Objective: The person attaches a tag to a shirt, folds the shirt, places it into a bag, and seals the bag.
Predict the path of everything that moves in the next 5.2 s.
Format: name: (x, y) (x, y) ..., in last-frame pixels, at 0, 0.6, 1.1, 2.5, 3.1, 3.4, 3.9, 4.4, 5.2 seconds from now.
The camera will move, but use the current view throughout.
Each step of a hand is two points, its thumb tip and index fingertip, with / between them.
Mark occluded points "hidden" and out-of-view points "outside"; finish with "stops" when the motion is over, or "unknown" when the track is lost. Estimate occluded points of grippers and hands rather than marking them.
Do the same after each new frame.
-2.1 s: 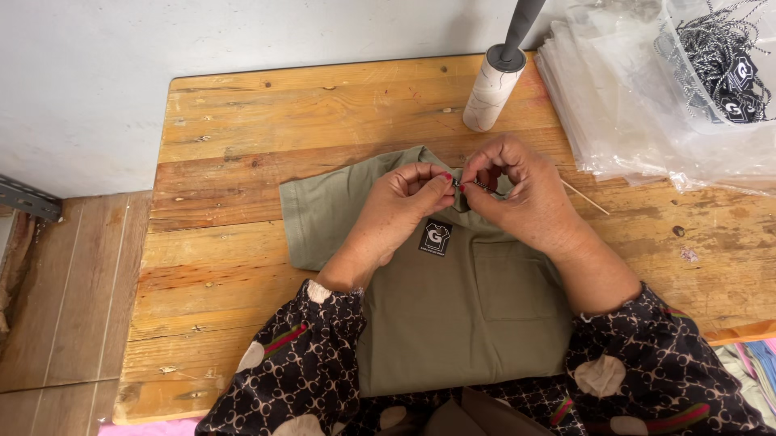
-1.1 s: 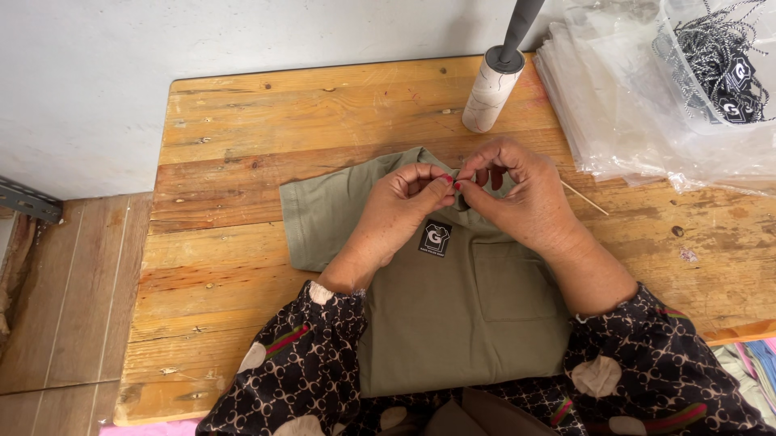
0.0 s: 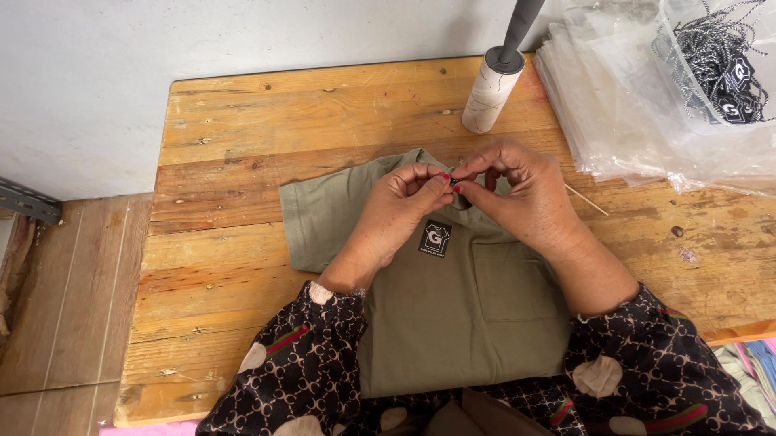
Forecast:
black and white string: (455, 183) (456, 183) (456, 182) (460, 183) (461, 187) (460, 187) (458, 187) (487, 198) (485, 200)
thin wooden skewer: (574, 191) (574, 191) (574, 191) (574, 191) (574, 191) (574, 191) (574, 191) (540, 176) (491, 154)
left hand: (448, 176)/(448, 175) (449, 176)/(449, 175) (451, 178)/(451, 177) (451, 185)/(452, 178) stops
right hand: (457, 182)/(466, 169) (459, 180)/(466, 167) (461, 181)/(477, 163) (465, 184)/(482, 155) (464, 187)/(476, 157) (464, 188)/(479, 155) (460, 188)/(475, 158) (532, 157)/(534, 141) (497, 155)/(501, 149)

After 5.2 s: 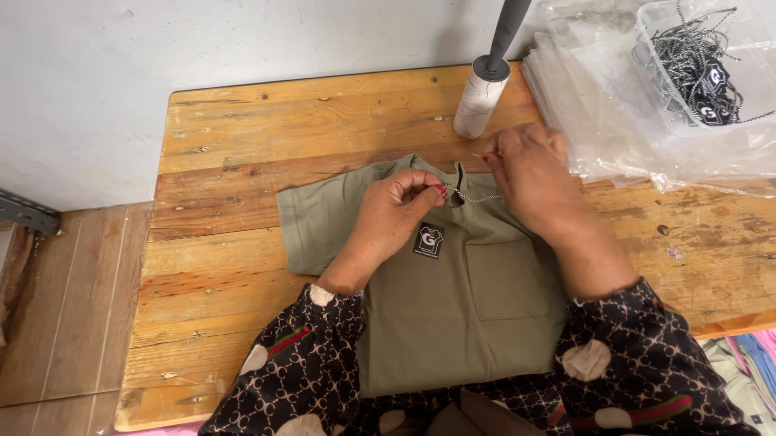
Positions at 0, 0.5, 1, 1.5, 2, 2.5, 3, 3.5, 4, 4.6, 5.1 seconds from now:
black and white string: (475, 200) (455, 189) (455, 189) (456, 188) (453, 191) (453, 186) (465, 187) (441, 176) (406, 164) (406, 177) (408, 185)
thin wooden skewer: (479, 155) (452, 182) (450, 185) (451, 184) hidden hidden hidden (558, 180) (564, 182) (570, 184) (570, 184)
left hand: (441, 188)/(442, 184) (442, 187)/(442, 184) (443, 185)/(442, 183) (443, 186)/(442, 183) (443, 190)/(442, 185) (434, 186)/(439, 176) (411, 177)/(411, 171) (409, 177)/(414, 170) (352, 153)/(361, 144) (370, 175)/(371, 166) (377, 180)/(374, 169)
right hand: (486, 156)/(489, 150) (469, 181)/(458, 181) (467, 182)/(457, 184) (468, 181)/(458, 183) (465, 187)/(457, 186) (461, 183)/(459, 177) (502, 161)/(496, 158) (464, 176)/(459, 168) (493, 164)/(493, 156) (472, 177)/(470, 166) (449, 176)/(444, 177)

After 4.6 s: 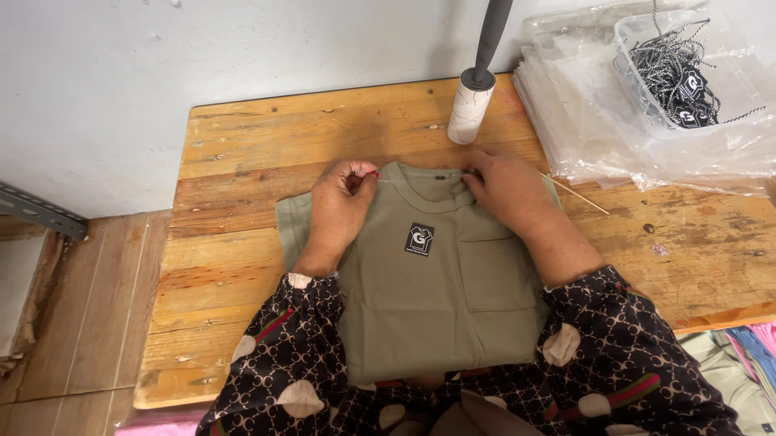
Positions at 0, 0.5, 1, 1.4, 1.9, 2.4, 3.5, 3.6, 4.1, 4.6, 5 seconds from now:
black tag with G logo: (420, 240) (420, 240) (420, 240) (420, 240) (420, 240) (420, 240) (419, 245) (419, 243) (430, 192) stops
black and white string: (406, 179) (408, 186) (420, 186) (431, 182) (433, 180) (442, 180) (430, 178) (433, 176) (454, 185) (438, 175) (438, 179)
left hand: (373, 177)/(374, 169) (380, 182)/(377, 172) (402, 191)/(402, 179) (428, 186)/(431, 177) (427, 179)/(426, 169) (428, 178)/(430, 174) (416, 244)/(412, 224) (416, 245)/(411, 227) (418, 186)/(422, 177) (422, 188)/(433, 173) (424, 188)/(432, 176)
right hand: (469, 179)/(467, 169) (447, 178)/(443, 180) (453, 179)/(447, 170) (452, 180)/(451, 176) (448, 183)/(445, 178) (455, 177)/(455, 176) (465, 158)/(460, 151) (464, 158)/(460, 152) (459, 161)/(454, 155) (443, 187)/(440, 165) (441, 188)/(441, 167)

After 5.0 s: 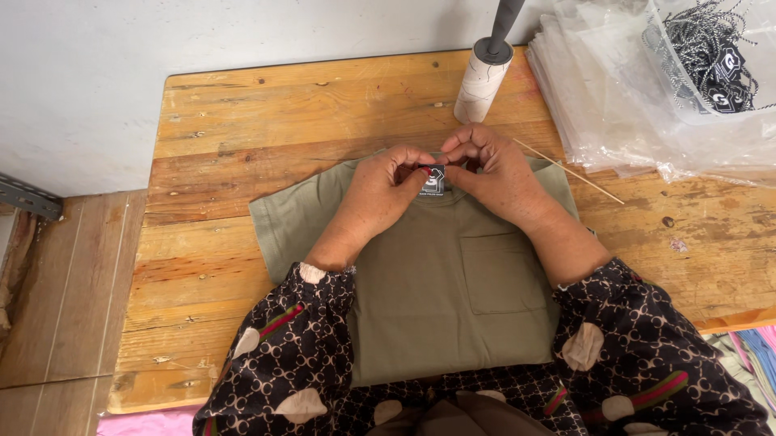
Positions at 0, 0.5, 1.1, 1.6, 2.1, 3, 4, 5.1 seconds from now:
black and white string: (439, 162) (439, 161) (442, 161) (433, 165) (438, 160) (434, 160) (426, 165) (426, 136)
left hand: (424, 172)/(432, 160) (423, 169)/(430, 159) (427, 175)/(431, 164) (427, 174)/(432, 161) (426, 169)/(429, 159) (427, 169)/(420, 168) (414, 161)/(419, 154) (413, 145)/(413, 142)
right hand: (441, 173)/(443, 149) (442, 171)/(447, 145) (441, 170)/(447, 144) (441, 170)/(445, 143) (443, 167)/(451, 145) (436, 171)/(434, 153) (440, 171)/(435, 164) (451, 151)/(450, 143)

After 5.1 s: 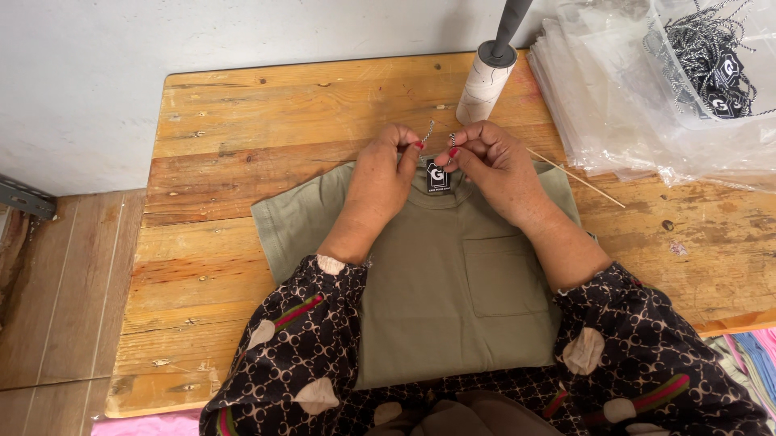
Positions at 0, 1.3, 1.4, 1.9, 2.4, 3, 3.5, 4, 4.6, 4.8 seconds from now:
black tag with G logo: (438, 176) (443, 179) (442, 179) (443, 184) (444, 191) (444, 191) (442, 179) stops
black and white string: (428, 137) (437, 157) (438, 158) (438, 165) (440, 169) (439, 168) (438, 166) (438, 160) stops
left hand: (415, 146)/(415, 143) (428, 164)/(428, 151) (430, 161)/(429, 149) (427, 166)/(423, 157) (436, 193)/(429, 187) (437, 179)/(431, 169) (428, 170)/(423, 170) (433, 156)/(431, 155) (439, 150)/(436, 156) (439, 154)/(440, 157)
right hand: (452, 152)/(451, 144) (449, 154)/(445, 150) (451, 152)/(447, 149) (448, 159)/(445, 159) (451, 160)/(445, 161) (450, 163)/(444, 166) (451, 161)/(446, 156) (441, 164)/(440, 149) (437, 165)/(439, 151) (443, 161)/(446, 150)

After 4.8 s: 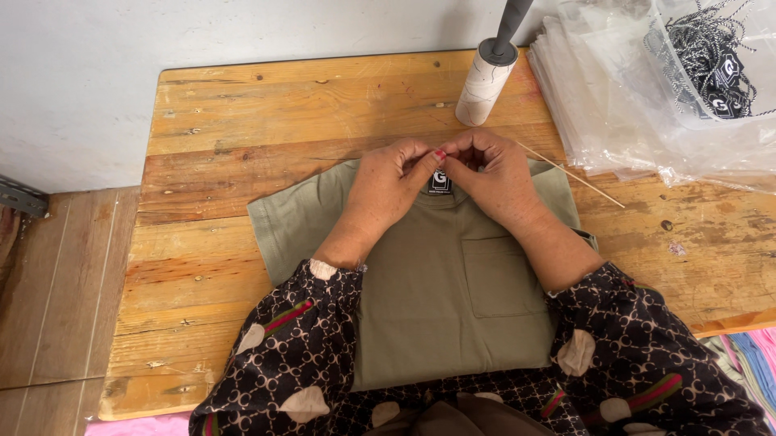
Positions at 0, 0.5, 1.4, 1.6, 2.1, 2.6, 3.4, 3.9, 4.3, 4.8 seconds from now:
left hand: (438, 153)/(439, 156) (427, 185)/(420, 173) (438, 180)/(428, 169) (435, 168)/(429, 157) (429, 161)/(430, 154) (434, 163)/(436, 156) (428, 158)/(426, 152) (431, 160)/(431, 156) (432, 162)/(429, 158) (414, 148)/(412, 141)
right hand: (442, 160)/(445, 149) (446, 151)/(447, 145) (447, 152)/(448, 144) (445, 152)/(447, 144) (437, 159)/(436, 154) (441, 155)/(452, 137) (450, 155)/(442, 159) (447, 151)/(440, 154) (445, 152)/(439, 154) (457, 145)/(449, 140)

